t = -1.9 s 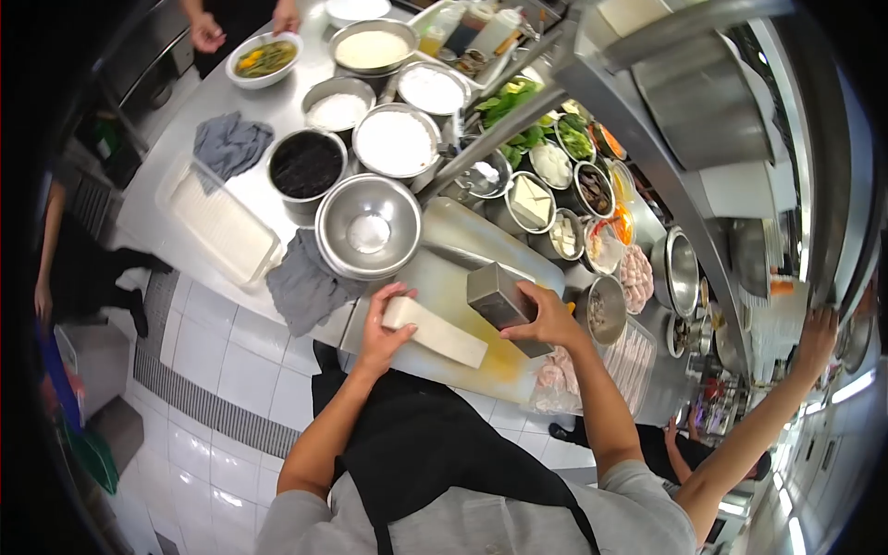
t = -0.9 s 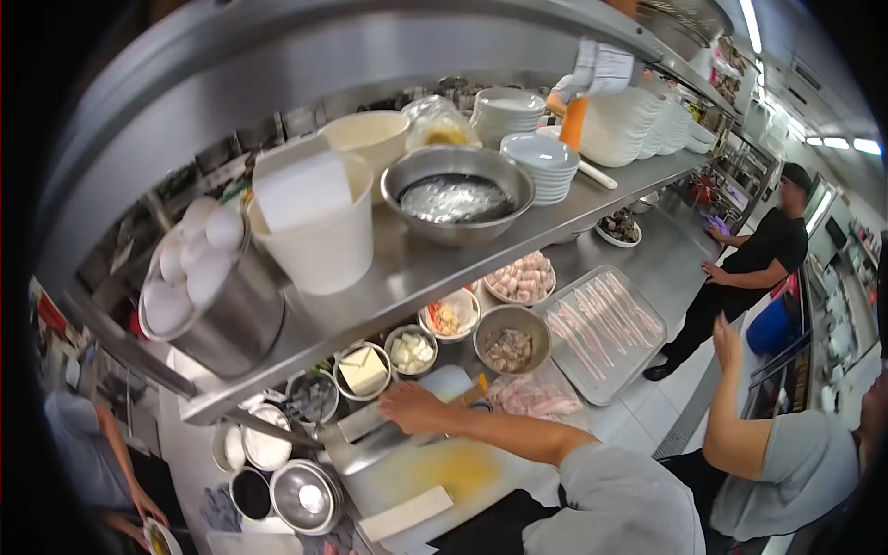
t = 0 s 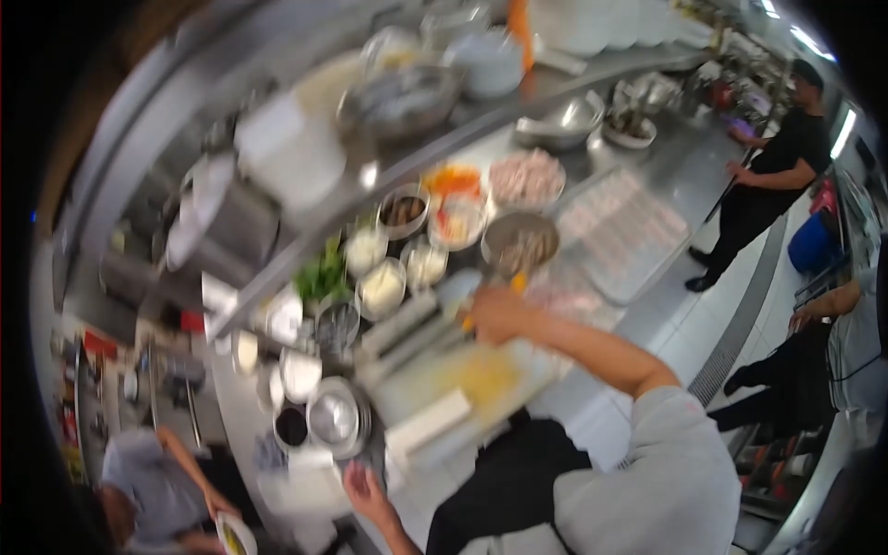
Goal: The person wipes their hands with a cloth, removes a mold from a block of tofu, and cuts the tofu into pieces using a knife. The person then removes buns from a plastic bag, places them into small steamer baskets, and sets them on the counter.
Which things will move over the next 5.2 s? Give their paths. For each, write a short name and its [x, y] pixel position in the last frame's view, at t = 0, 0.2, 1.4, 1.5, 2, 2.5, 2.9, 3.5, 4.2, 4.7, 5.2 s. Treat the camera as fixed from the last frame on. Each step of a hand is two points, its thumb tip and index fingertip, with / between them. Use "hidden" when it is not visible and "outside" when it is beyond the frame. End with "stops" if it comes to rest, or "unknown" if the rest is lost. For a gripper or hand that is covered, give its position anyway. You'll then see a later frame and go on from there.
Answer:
long knife with yellow handle: [437, 337] [465, 365] [465, 461] [467, 460] [484, 469] [505, 459] [506, 455] [495, 441] [503, 449] [460, 467] [459, 468]
left hand: [367, 473]/[350, 465] [370, 482]/[354, 472] [449, 451]/[439, 439] [449, 452]/[439, 440] [467, 459]/[454, 449] [503, 449]/[492, 440] [504, 445]/[493, 434] [498, 435]/[489, 420] [430, 439]/[415, 413] [389, 432]/[410, 408] [384, 430]/[407, 408]
right hand: [485, 333]/[466, 319] [515, 376]/[499, 358] [538, 490]/[530, 476] [543, 485]/[536, 474] [563, 489]/[562, 483] [591, 471]/[587, 467] [584, 478]/[581, 473] [638, 429]/[634, 418] [521, 499]/[523, 476] [474, 509]/[479, 490] [473, 511]/[478, 492]

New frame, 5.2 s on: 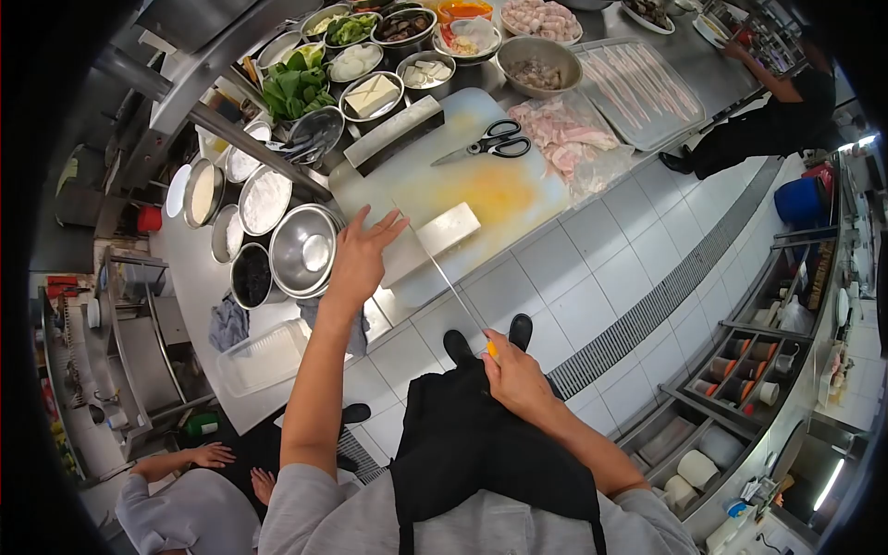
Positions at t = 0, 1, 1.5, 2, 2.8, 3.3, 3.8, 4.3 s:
white tofu block: [430, 241] [430, 241] [430, 243] [435, 237] [435, 237] [441, 230] [414, 261] [414, 261]
long knife with yellow handle: [463, 304] [463, 300] [465, 302] [483, 293] [499, 283] [498, 282] [506, 278] [524, 266]
left hand: [371, 250]/[404, 217] [375, 245]/[406, 223] [387, 239]/[411, 227] [383, 230]/[416, 205] [409, 222]/[440, 201] [417, 217]/[444, 204] [441, 217]/[463, 193] [443, 209]/[476, 189]
right hand: [487, 358]/[491, 332] [489, 356]/[495, 330] [490, 352]/[496, 332] [510, 350]/[514, 329] [525, 337]/[531, 317] [523, 333]/[528, 316] [535, 331]/[538, 312] [551, 323]/[555, 302]

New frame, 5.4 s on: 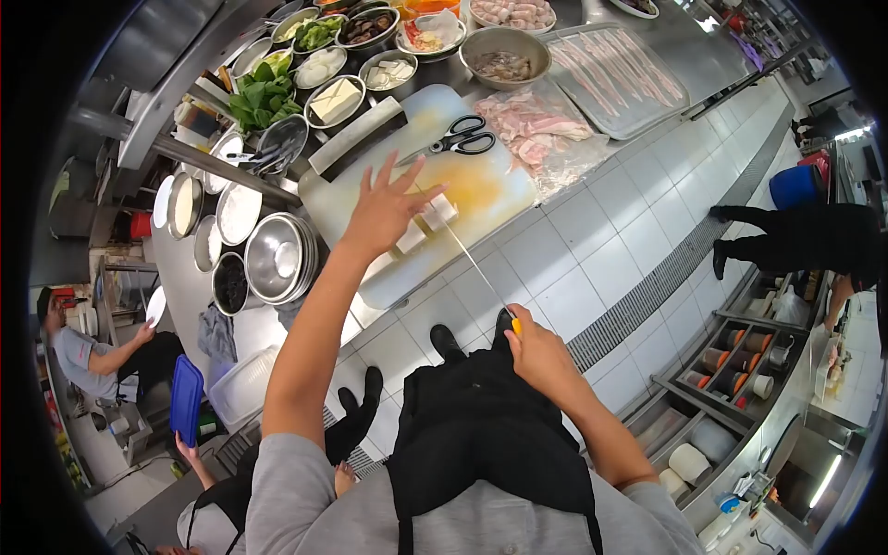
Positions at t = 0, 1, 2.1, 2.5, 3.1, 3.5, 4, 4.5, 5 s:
cut white tofu pieces: [427, 221] [427, 218] [434, 211] [440, 210] [277, 282] [240, 395] stops
long knife with yellow handle: [483, 275] [453, 294] [561, 273] [570, 285] [531, 259] [519, 268] [479, 288] [469, 290] [446, 305]
left hand: [417, 207]/[441, 190] [401, 239]/[412, 221] [436, 251]/[450, 198] [443, 222]/[452, 200] [303, 286]/[272, 260] [228, 386]/[230, 382] [234, 383]/[235, 385] [325, 330]/[291, 309] [370, 289]/[339, 264]
right hand: [507, 336]/[514, 309] [481, 344]/[488, 323] [579, 351]/[584, 328] [585, 340]/[584, 324] [564, 316]/[562, 298] [548, 317]/[548, 304] [519, 345]/[518, 324] [507, 350]/[510, 327] [483, 359]/[486, 332]

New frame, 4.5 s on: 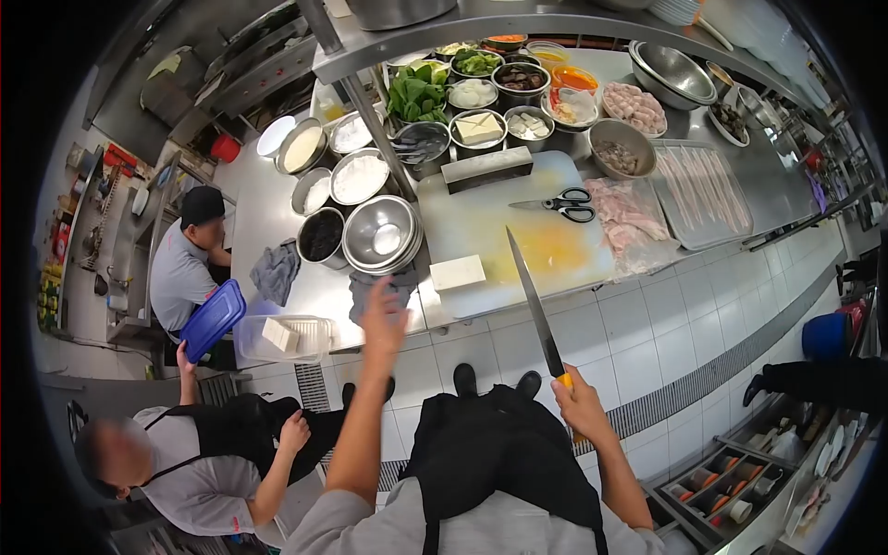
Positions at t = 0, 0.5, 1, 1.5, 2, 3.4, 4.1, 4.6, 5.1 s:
white tofu block: [457, 273] [476, 268] [477, 267] [476, 267] [477, 267] [476, 265] [482, 264] stops
long knife with yellow handle: [541, 326] [517, 332] [509, 331] [514, 333] [515, 333] [507, 337] [520, 329] [527, 325] [520, 329]
left hand: [400, 312]/[379, 281] [458, 295]/[440, 262] [440, 275]/[464, 247] [442, 274]/[466, 248] [441, 273]/[465, 250] [461, 270]/[473, 249] [470, 261]/[483, 234] [476, 262]/[490, 243] [483, 266]/[496, 253]
right hand: [555, 385]/[560, 370] [534, 385]/[543, 365] [525, 382]/[533, 360] [532, 380]/[539, 360] [535, 378]/[542, 357] [525, 377]/[534, 368] [541, 375]/[549, 359] [549, 366]/[556, 354] [541, 366]/[550, 356]

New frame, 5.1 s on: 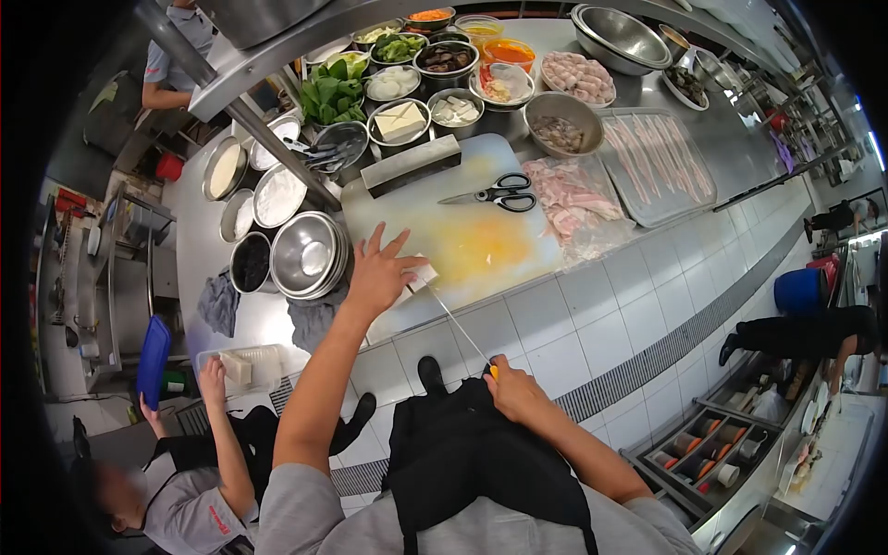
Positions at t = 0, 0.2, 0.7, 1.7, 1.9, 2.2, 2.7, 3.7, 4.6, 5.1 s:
white tofu block: [415, 279] [418, 275] [403, 282] [404, 279] [406, 279] [402, 278] [415, 271] [387, 283] [260, 242] [248, 289]
long knife with yellow handle: [465, 334] [466, 327] [455, 341] [437, 349] [435, 343] [443, 347] [477, 242] [442, 220] stops
small steel mixing bowl: [307, 254] [307, 254] [307, 254] [307, 254] [307, 254] [307, 254] [307, 254] [304, 254] [272, 263] [274, 301]
left hand: [412, 279]/[424, 263] [412, 278]/[425, 261] [378, 278]/[394, 257] [381, 297]/[390, 283] [381, 298]/[393, 283] [378, 297]/[390, 276] [429, 291]/[416, 249] [377, 256]/[369, 251] [270, 242]/[251, 228] [254, 295]/[243, 265]
right hand: [487, 377]/[497, 364] [493, 372]/[499, 357] [483, 391]/[490, 368] [449, 392]/[461, 372] [445, 382]/[456, 363] [456, 398]/[466, 370] [499, 269]/[500, 240] [313, 219]/[313, 215] [289, 248]/[296, 240] [284, 293]/[291, 290]

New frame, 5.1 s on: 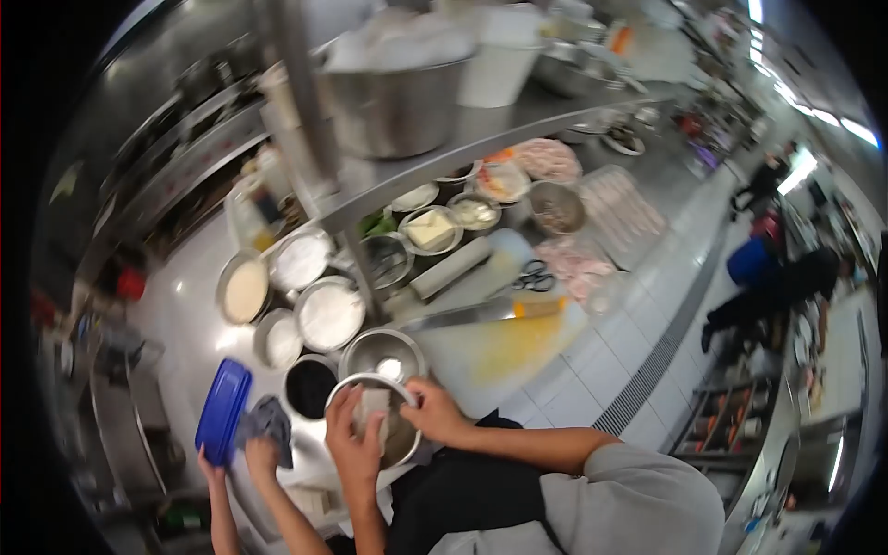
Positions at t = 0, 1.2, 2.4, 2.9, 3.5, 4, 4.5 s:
white tofu block: [372, 413] [400, 449] hidden hidden hidden hidden hidden
small steel mixing bowl: [375, 420] [452, 390] [491, 387] [489, 384] [440, 405] [403, 420] [484, 423]
plastic bag of white buns: hidden hidden hidden [802, 256] [802, 256] [792, 298] [806, 314]
left hand: [381, 418]/[360, 391] [368, 438]/[378, 422] [395, 435]/[374, 428] [472, 408]/[456, 401] unknown
right hand: [401, 409]/[408, 404] [478, 368]/[485, 364] [514, 380]/[524, 378] [522, 381]/[526, 385] unknown

